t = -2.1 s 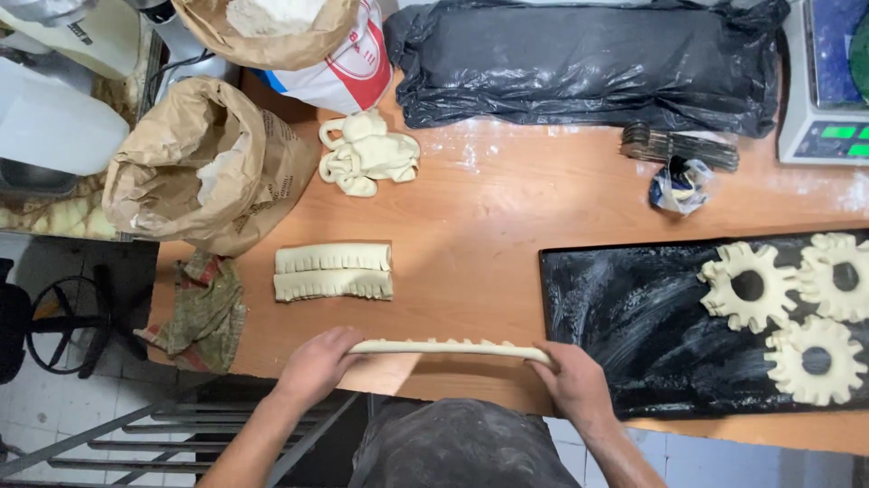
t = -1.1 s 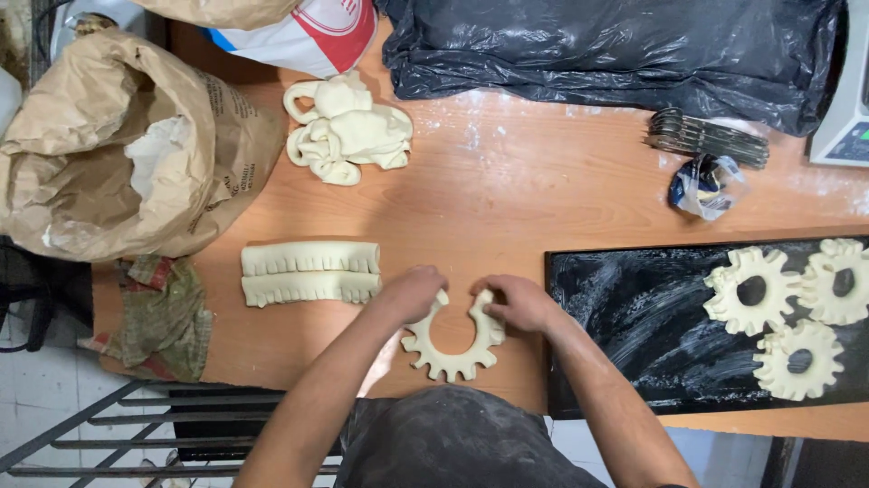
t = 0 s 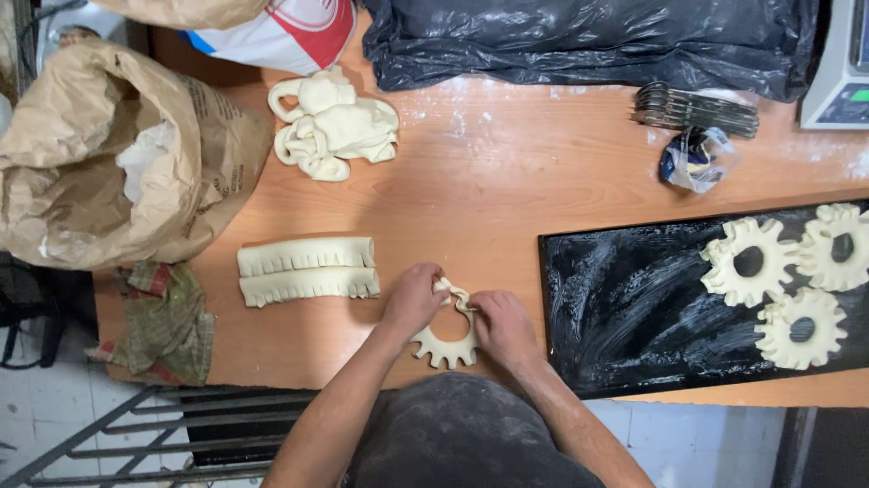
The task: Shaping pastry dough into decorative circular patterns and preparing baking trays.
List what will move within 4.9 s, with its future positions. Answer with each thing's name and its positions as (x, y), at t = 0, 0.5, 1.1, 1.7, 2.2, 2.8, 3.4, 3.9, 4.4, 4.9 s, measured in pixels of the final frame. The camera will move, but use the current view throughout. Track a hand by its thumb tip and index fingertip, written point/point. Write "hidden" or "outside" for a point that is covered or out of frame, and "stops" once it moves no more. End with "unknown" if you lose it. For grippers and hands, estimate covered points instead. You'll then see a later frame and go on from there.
notched dough strip / ring: (447, 335) (454, 338) (457, 331) (449, 335) (618, 368) (719, 310) (775, 333) (744, 306) stops
notched dough strip / ring: (306, 255) (306, 255) (306, 255) (306, 255) (306, 255) (306, 255) (306, 255) (332, 241) (335, 271) (459, 314)
left hand: (449, 293)/(438, 274) (457, 292)/(452, 275) (452, 289)/(450, 287) (445, 317)/(449, 296) (592, 350)/(600, 333) (710, 323)/(698, 285) (703, 346)/(695, 308) (294, 261)/(288, 240) (305, 278)/(313, 263) (393, 327)/(360, 315)
right hand: (476, 317)/(474, 304) (472, 314)/(467, 300) (466, 286)/(467, 272) (470, 336)/(485, 312) (685, 393)/(645, 343) (737, 321)/(737, 291) (760, 345)/(776, 328) (388, 264)/(380, 241) (335, 280)/(348, 262) (527, 325)/(550, 318)

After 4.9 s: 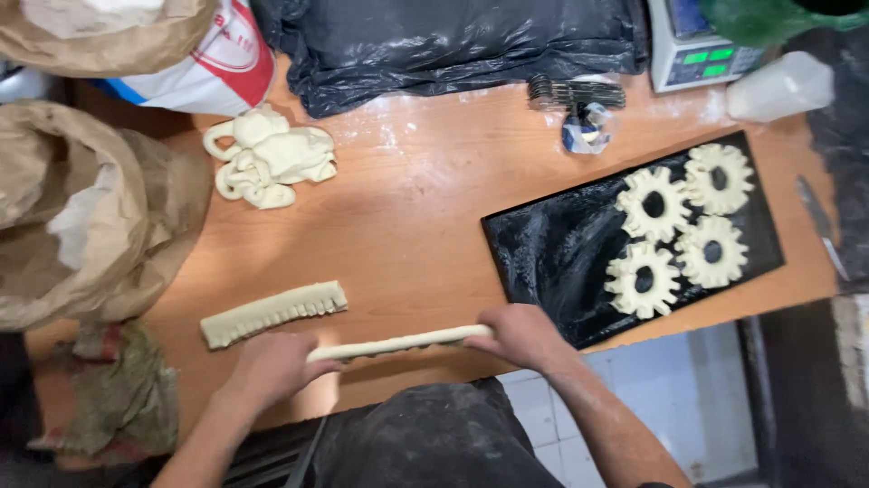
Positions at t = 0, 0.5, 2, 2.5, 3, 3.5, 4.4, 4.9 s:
notched dough strip / ring: (401, 343) (413, 366) (417, 354) (415, 354) (418, 355) (422, 352) (430, 340) (540, 313)
left hand: (334, 363)/(300, 355) (299, 393)/(312, 374) (425, 309)/(424, 301) (413, 317)/(398, 296) (423, 315)/(415, 293) (412, 325)/(415, 315) (423, 317)/(431, 299) (508, 302)/(515, 288)
right hand: (462, 345)/(483, 336) (534, 360)/(516, 345) (433, 312)/(437, 302) (438, 335)/(437, 320) (435, 335)/(431, 324) (437, 323)/(431, 312) (447, 343)/(465, 313) (568, 327)/(538, 309)

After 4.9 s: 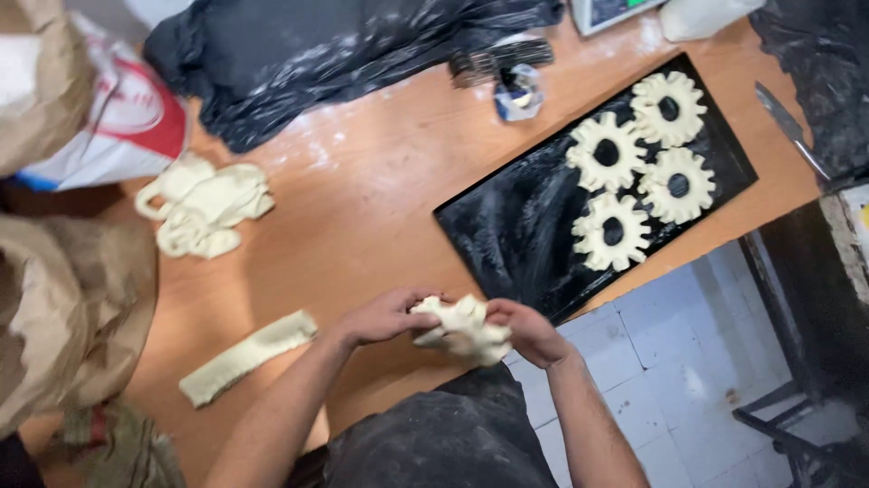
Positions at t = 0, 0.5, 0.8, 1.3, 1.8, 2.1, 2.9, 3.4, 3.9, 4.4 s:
notched dough strip / ring: (462, 328) (553, 175) (573, 166) (576, 161) (518, 215) stops
notched dough strip / ring: (248, 357) (248, 357) (248, 357) (248, 357) (248, 357) (252, 366) (369, 380) (355, 375) (363, 406) (389, 370)
left hand: (436, 319)/(448, 298) (528, 200)/(517, 174) (548, 200)/(532, 170) (508, 210)/(488, 191) (189, 389)/(182, 364) (204, 400)/(195, 379) (280, 424)/(258, 419) (249, 439)/(237, 432) (227, 462)/(236, 451) (314, 315)/(325, 307)
right hand: (505, 327)/(480, 310) (570, 187)/(563, 155) (582, 184)/(581, 144) (587, 189)/(590, 164) (327, 346)/(318, 329) (239, 393)/(234, 367) (398, 387)/(434, 366) (439, 360)/(436, 343) (465, 373)/(462, 362) (386, 312)/(385, 295)

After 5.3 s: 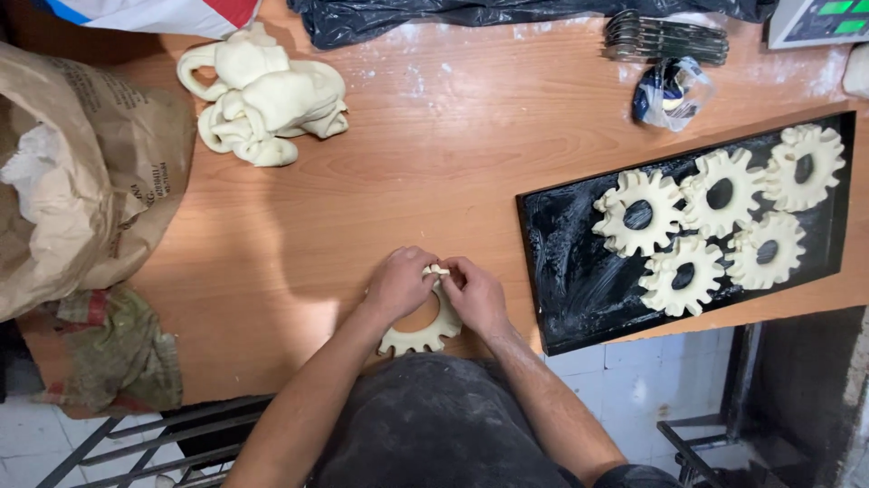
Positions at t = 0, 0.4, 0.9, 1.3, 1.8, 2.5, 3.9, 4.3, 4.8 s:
notched dough strip / ring: (421, 321) (417, 320) (412, 319) (412, 317) (421, 318) (421, 310) (440, 362) (532, 340) (593, 292)
left hand: (432, 273)/(436, 263) (423, 274)/(417, 248) (413, 275)/(410, 247) (409, 268)/(407, 246) (432, 276)/(427, 250) (422, 284)/(419, 257) (416, 367)/(433, 349) (511, 343)/(514, 317) (581, 306)/(579, 271)
right hand: (443, 279)/(445, 267) (446, 308)/(447, 292) (448, 303)/(448, 291) (449, 303)/(447, 290) (448, 301)/(445, 285) (447, 277)/(448, 267) (486, 388)/(471, 354) (578, 357)/(561, 324) (626, 313)/(616, 278)

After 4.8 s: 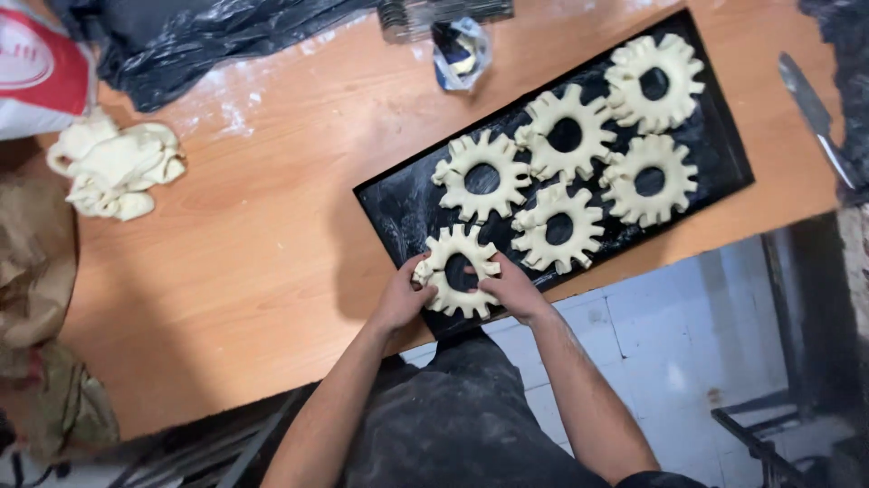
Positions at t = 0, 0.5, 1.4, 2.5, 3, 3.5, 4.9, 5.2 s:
black baking tray: (553, 180) (553, 180) (548, 185) (508, 387) outside hidden hidden hidden
left hand: (435, 289)/(432, 254) (432, 271)/(411, 228) (415, 297)/(403, 281) outside outside unknown
right hand: (480, 286)/(472, 253) (490, 269)/(503, 230) (665, 232)/(689, 214) (665, 323)/(662, 318) unknown

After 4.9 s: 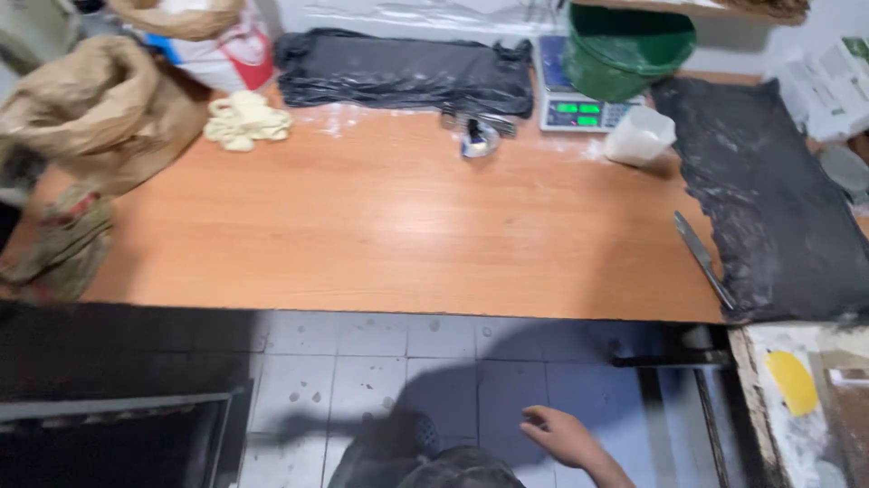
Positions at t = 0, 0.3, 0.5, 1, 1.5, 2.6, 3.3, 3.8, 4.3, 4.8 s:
small blue and clear plastic bag: (477, 140) (477, 140) (477, 140) (472, 140) (626, 245) outside stops
black plastic cover sheet: (767, 197) (767, 197) (767, 197) (767, 197) (767, 197) (828, 197) (774, 217) (741, 225) (814, 211) (780, 173)
right hand: (521, 427)/(524, 412) (543, 345)/(545, 337) (532, 293)/(536, 288) (553, 287)/(553, 284) (625, 264)/(606, 265) outside (868, 224)/outside outside outside outside

